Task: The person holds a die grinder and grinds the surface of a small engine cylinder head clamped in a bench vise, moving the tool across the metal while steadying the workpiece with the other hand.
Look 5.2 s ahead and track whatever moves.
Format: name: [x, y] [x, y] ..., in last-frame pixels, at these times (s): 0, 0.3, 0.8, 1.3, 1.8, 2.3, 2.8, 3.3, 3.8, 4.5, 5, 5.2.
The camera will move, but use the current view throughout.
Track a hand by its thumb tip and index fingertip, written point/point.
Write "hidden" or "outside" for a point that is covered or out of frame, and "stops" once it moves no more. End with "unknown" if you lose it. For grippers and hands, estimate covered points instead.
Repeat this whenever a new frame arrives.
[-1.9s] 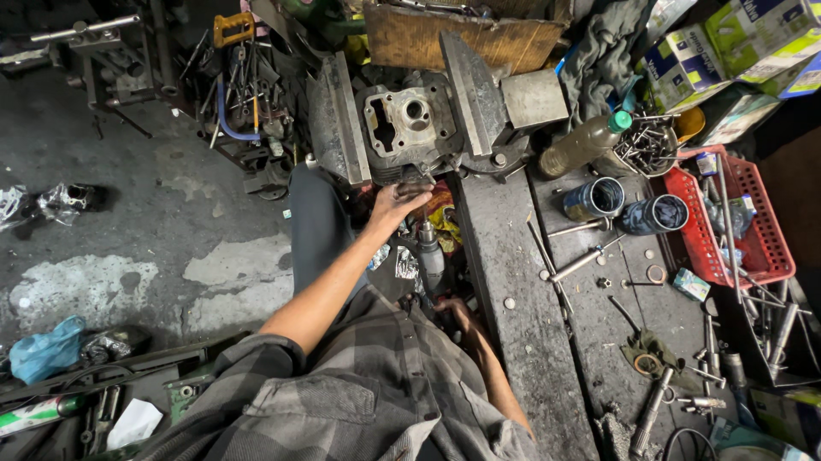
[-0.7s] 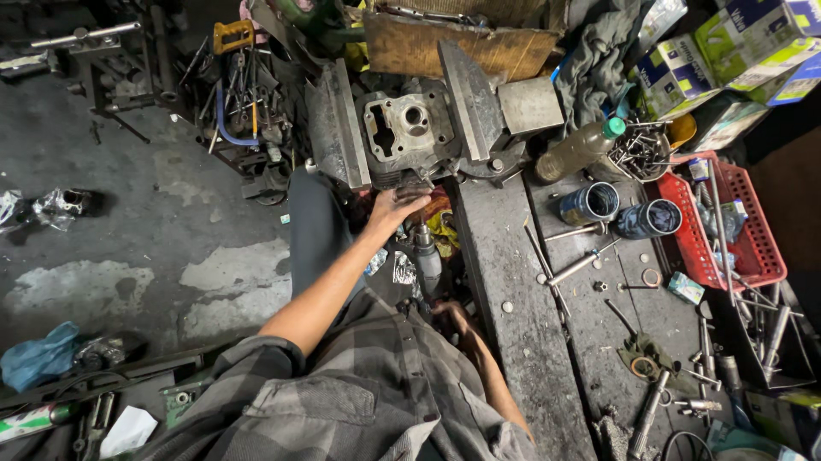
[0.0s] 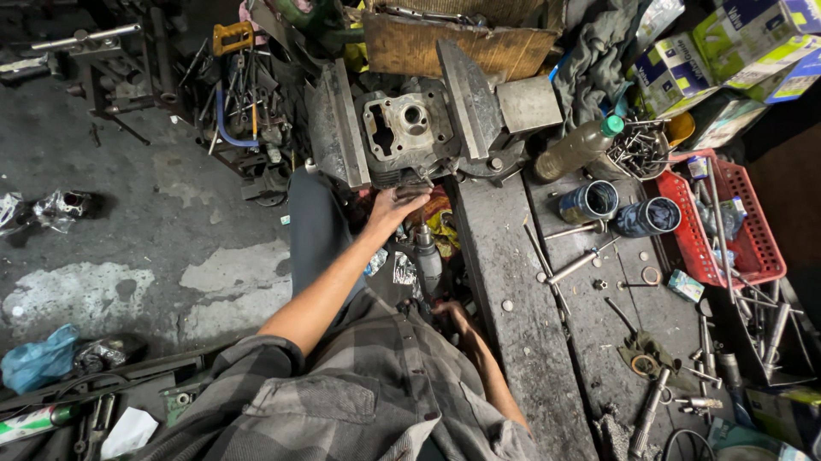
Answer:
left hand: [429, 198]/[430, 187] [428, 199]/[428, 188] [428, 198]/[429, 187] [430, 201]/[428, 190] [427, 200]/[426, 189] [426, 202]/[424, 193] [428, 206]/[426, 193] [435, 257]/[427, 240] [436, 257]/[421, 229] [439, 257]/[425, 227] [440, 257]/[427, 224] [440, 258]/[427, 220]

